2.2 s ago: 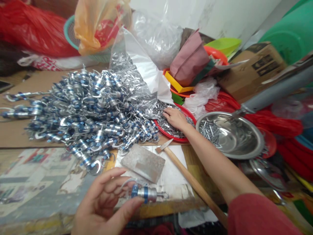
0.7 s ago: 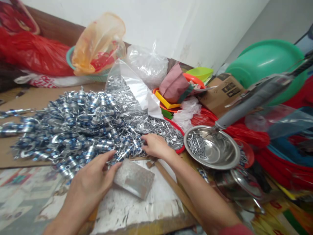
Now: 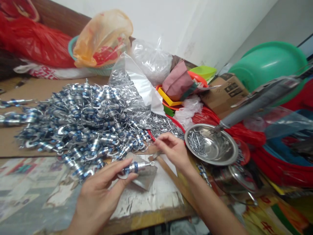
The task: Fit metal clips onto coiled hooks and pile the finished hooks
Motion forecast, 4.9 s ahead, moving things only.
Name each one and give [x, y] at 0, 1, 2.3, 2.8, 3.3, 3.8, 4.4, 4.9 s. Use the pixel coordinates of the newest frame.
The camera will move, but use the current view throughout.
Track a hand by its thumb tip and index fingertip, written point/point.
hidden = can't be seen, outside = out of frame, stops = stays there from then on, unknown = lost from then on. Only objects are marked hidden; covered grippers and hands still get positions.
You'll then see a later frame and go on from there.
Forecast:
blue and silver coiled hook: [137, 168] [130, 184] [137, 194] [138, 193] [133, 199] [133, 199] [132, 189] [135, 188]
left hand: [133, 171]/[134, 160] [136, 189]/[136, 181] [136, 195]/[139, 193] [137, 192]/[139, 191] [135, 189]/[135, 182] [139, 199]/[132, 171] [135, 184]/[133, 181] [131, 191]/[134, 187]
right hand: [157, 140]/[156, 143] [139, 187]/[135, 188] [149, 202]/[138, 206] [139, 202]/[136, 199] [138, 208]/[132, 197] [143, 196]/[136, 197] [135, 193]/[131, 190] [139, 188]/[135, 188]

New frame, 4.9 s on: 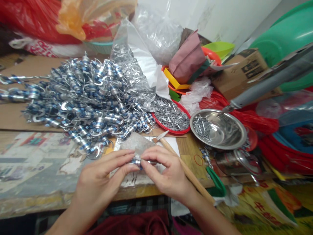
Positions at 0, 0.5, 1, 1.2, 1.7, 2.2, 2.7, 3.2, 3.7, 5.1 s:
blue and silver coiled hook: [139, 162] [138, 165] [136, 171] [141, 168] [141, 165] stops
wooden-handled hammer: [187, 171] [187, 171] [187, 171] [187, 171] [187, 171] [187, 171] [187, 171] [187, 171] [187, 171] [163, 143]
small flat metal clip: hidden hidden hidden hidden hidden [174, 116] [138, 154] [141, 154] [143, 153] hidden
left hand: [135, 164]/[138, 161] [138, 163]/[139, 167] [138, 156]/[139, 161] [144, 174]/[132, 145] [140, 162]/[124, 148] [139, 161]/[121, 152] [138, 160]/[118, 153] stops
right hand: [144, 162]/[139, 161] [145, 169]/[139, 166] [136, 164]/[143, 166] [141, 160]/[148, 164] [172, 118]/[168, 116] [175, 117]/[171, 117] [141, 155]/[142, 159] [132, 155]/[133, 158] [164, 150]/[163, 143] [166, 155]/[153, 146]

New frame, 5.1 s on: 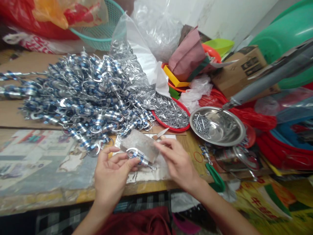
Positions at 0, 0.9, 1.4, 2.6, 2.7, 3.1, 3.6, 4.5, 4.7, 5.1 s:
wooden-handled hammer: [164, 138] [183, 164] [185, 165] [188, 166] stops
left hand: [137, 157]/[117, 150] [138, 157]/[118, 151] [137, 154]/[133, 147] [137, 150]/[134, 149] [138, 151]/[133, 150] [137, 152]/[133, 145] [138, 153]/[141, 150] [136, 154]/[135, 145] [140, 156]/[131, 139] [138, 156]/[127, 139]
right hand: [166, 152]/[154, 142] [180, 172]/[166, 155] [172, 134]/[168, 132] [174, 112]/[172, 112] [174, 113]/[172, 112] [140, 146]/[142, 138] [141, 145]/[146, 139] [143, 162]/[137, 156] [159, 139]/[152, 137] [176, 118]/[170, 117]

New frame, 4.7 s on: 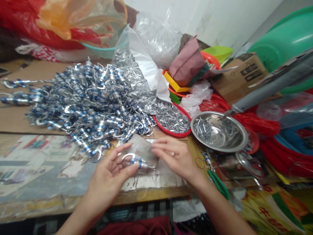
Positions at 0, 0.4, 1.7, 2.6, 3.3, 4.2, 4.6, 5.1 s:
wooden-handled hammer: [189, 174] [189, 174] [189, 174] [178, 165] [181, 160] [187, 175] stops
left hand: [141, 162]/[132, 144] [138, 163]/[128, 145] [137, 162]/[124, 146] [137, 162]/[124, 145] [136, 161]/[133, 154] [137, 162]/[139, 155] [136, 163]/[140, 159] [138, 163]/[140, 166]
right hand: [159, 145]/[153, 143] [176, 123]/[171, 121] [137, 175]/[137, 173] [174, 167]/[163, 147] [175, 160]/[170, 145] [160, 143]/[154, 145] [148, 162]/[141, 164] [149, 174]/[141, 174]

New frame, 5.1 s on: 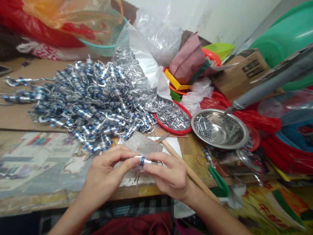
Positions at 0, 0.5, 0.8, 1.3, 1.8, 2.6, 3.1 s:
left hand: [139, 159]/[142, 161] [144, 168]/[140, 151] [143, 163]/[136, 146] [142, 162]/[129, 149] [142, 161]/[133, 141] stops
right hand: [151, 169]/[143, 169] [142, 165]/[142, 161] [174, 124]/[166, 122] [172, 123]/[168, 122] [146, 150]/[138, 151] [149, 159]/[139, 155] [143, 156]/[138, 156]

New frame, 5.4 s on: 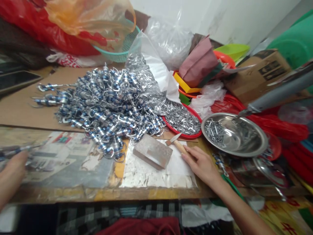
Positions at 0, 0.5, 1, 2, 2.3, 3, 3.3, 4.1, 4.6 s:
blue and silver coiled hook: hidden [112, 133] [161, 156] [156, 155] [156, 156] [158, 162] [155, 163] [156, 167] [155, 164]
wooden-handled hammer: [192, 161] [203, 171] stops
right hand: [184, 155]/[181, 147] [179, 125]/[178, 125] [184, 124]/[182, 124] [161, 154]/[162, 160] [162, 153]/[162, 159] [166, 174]/[152, 172] [161, 168]/[153, 167] [184, 125]/[178, 121] [162, 159]/[152, 161]

